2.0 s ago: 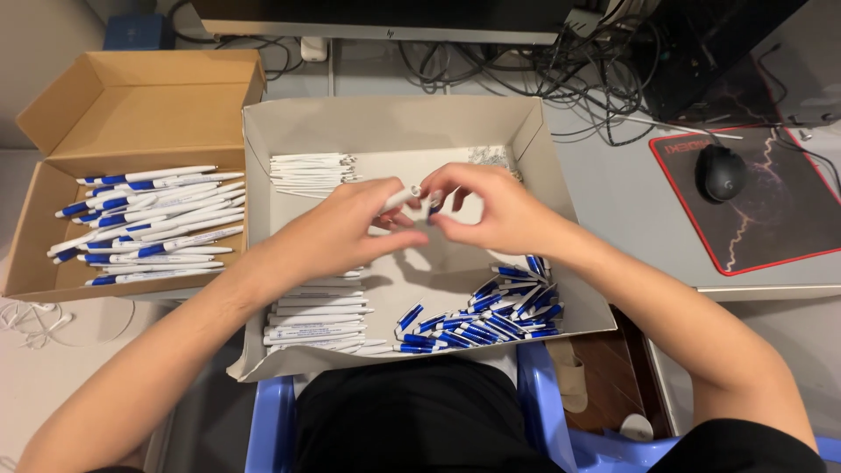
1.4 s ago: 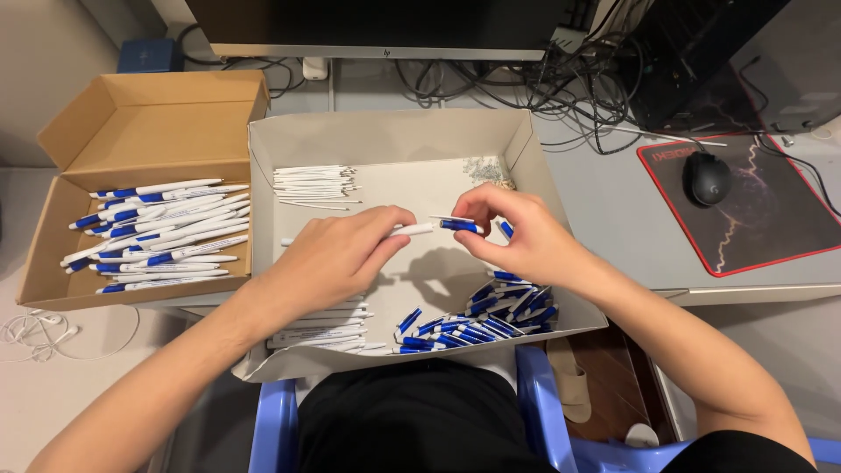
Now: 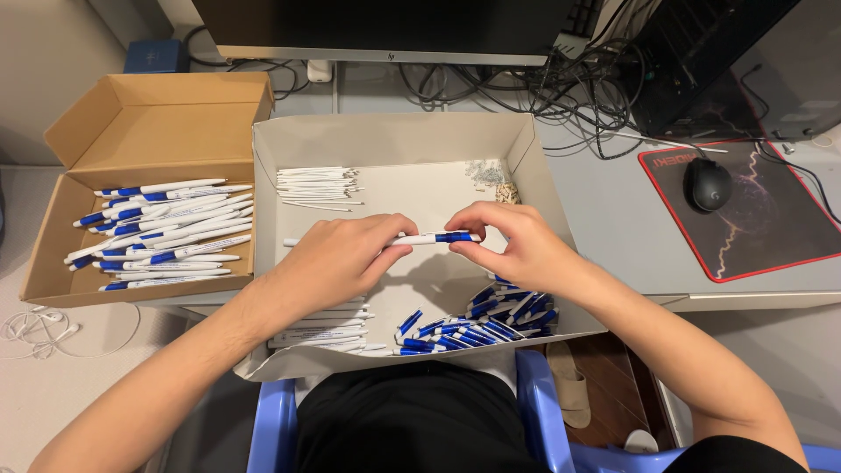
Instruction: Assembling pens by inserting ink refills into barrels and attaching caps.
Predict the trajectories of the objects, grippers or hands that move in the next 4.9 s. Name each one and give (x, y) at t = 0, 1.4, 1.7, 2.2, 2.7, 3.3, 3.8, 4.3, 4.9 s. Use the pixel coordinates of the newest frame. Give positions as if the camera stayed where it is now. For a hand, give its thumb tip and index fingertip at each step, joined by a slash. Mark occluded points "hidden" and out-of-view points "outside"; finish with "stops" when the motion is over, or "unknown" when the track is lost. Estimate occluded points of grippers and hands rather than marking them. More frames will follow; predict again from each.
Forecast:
left hand: (404, 247)/(406, 242) (417, 240)/(427, 218) (426, 241)/(428, 230) (424, 247)/(433, 219) (412, 230)/(412, 235) (424, 240)/(422, 237) (420, 241)/(433, 223) (416, 236)/(421, 233) (424, 242)/(422, 237)
right hand: (455, 243)/(445, 227) (458, 228)/(446, 231) (463, 221)/(462, 260) (460, 228)/(447, 238) (452, 246)/(443, 218) (459, 218)/(467, 270) (462, 227)/(448, 243) (459, 237)/(439, 221) (462, 220)/(467, 268)

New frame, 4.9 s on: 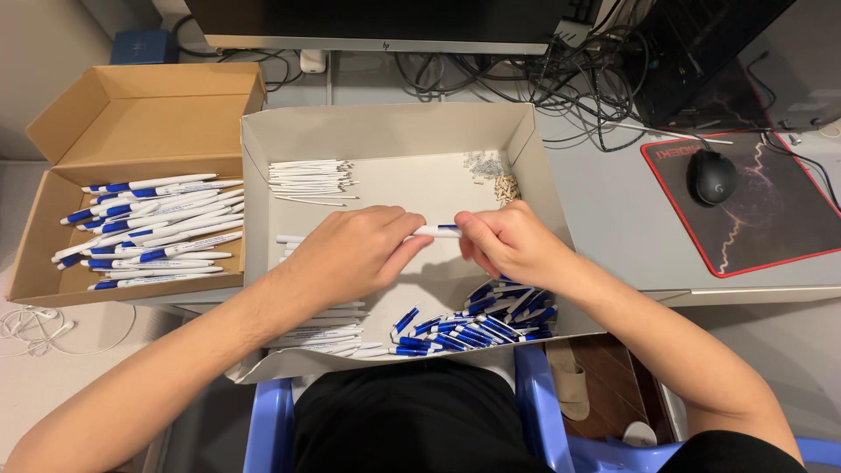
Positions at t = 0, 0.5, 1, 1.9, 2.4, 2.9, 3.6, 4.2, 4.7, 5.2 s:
white pen barrel: (397, 231) (398, 233) (403, 217) (178, 199) hidden hidden hidden hidden hidden hidden
blue pen cap with white clip: (445, 230) (442, 229) (439, 208) (142, 205) hidden hidden hidden hidden hidden hidden
thin white ink refill: hidden hidden hidden hidden hidden hidden hidden (339, 141) (394, 211) (403, 221)
left hand: (420, 239)/(419, 233) (401, 238)/(426, 221) (388, 236)/(433, 190) (159, 210)/(149, 205) (312, 208)/(313, 201) (305, 214)/(306, 210) (302, 194)/(300, 205) (321, 154)/(324, 148) (377, 223)/(379, 223) (386, 230)/(383, 234)
right hand: (459, 216)/(465, 264) (453, 231)/(441, 232) (463, 220)/(454, 244) (504, 211)/(520, 220) (489, 171)/(484, 170) (484, 178)/(480, 176) (478, 176)/(476, 175) (489, 122)/(482, 111) (454, 196)/(444, 190) (453, 216)/(442, 215)

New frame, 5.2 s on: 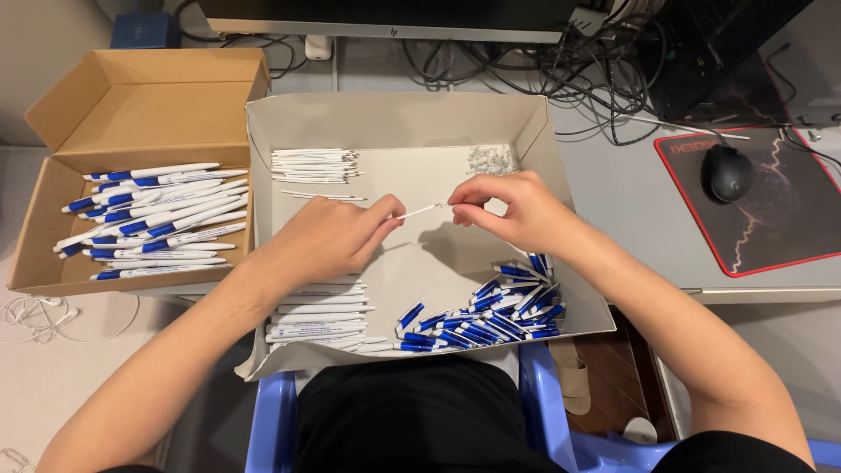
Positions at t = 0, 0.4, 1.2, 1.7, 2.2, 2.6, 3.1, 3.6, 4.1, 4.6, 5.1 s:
thin white ink refill: (409, 214) (411, 216) (425, 229) (428, 231) (435, 213) (428, 202) (447, 188) (484, 171) (500, 177) (494, 181) hidden
white pen barrel: (322, 234) (322, 234) (322, 234) (322, 234) (322, 234) (322, 234) (322, 234) (379, 175) (393, 193) (415, 210) (422, 218)
left hand: (391, 223)/(387, 228) (391, 227)/(386, 230) (402, 233)/(405, 234) (387, 239)/(403, 242) (420, 229)/(424, 193) (321, 219)/(335, 217) (321, 231)/(340, 228) (363, 183)/(362, 167) (375, 198)/(389, 189) (392, 228)/(408, 215) (402, 240)/(422, 229)
right hand: (460, 209)/(449, 209) (463, 208)/(451, 208) (448, 227)/(440, 227) (446, 229)/(445, 238) (450, 215)/(441, 222) (458, 200)/(453, 205) (462, 202)/(454, 206) (463, 191)/(453, 186) (461, 191)/(460, 187) (454, 197)/(452, 195) (453, 201)/(443, 188)

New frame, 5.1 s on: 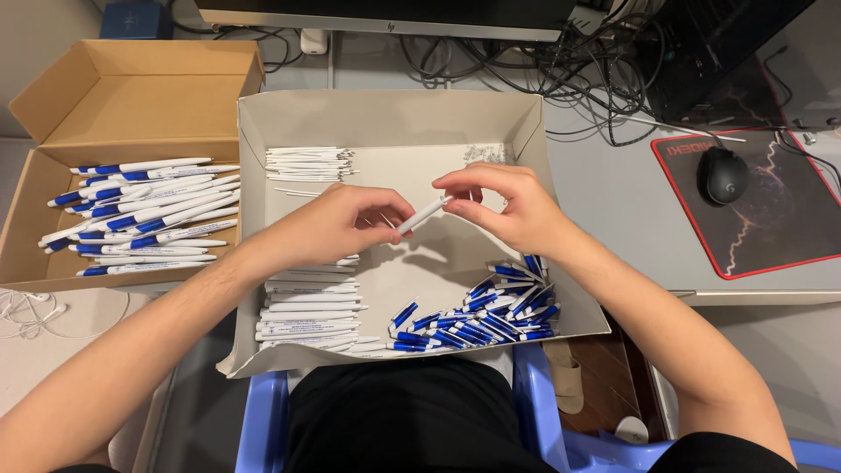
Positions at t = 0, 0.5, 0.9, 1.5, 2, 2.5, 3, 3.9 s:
white pen barrel: (418, 217) (380, 211) (398, 250) (424, 278) (372, 186) (364, 187) (371, 179) (373, 191)
blue pen cap with white clip: (403, 314) (403, 314) (403, 314) (408, 305) (388, 201) (384, 193) (404, 197) (410, 203)
small beige pen clicker piece: hidden hidden hidden hidden hidden hidden (463, 172) (422, 194)
left hand: (398, 239)/(418, 228) (374, 241)/(383, 238) (386, 273)/(395, 266) (396, 302)/(416, 282) (377, 214)/(375, 202) (376, 209)/(362, 206) (407, 213)/(377, 202) (409, 220)/(371, 213)
right hand: (450, 200)/(439, 187) (477, 219)/(472, 216) (490, 229)/(492, 218) (503, 193)/(503, 204) (512, 194)/(514, 202) (499, 205)/(503, 202) (473, 179)/(471, 189) (431, 199)/(406, 189)

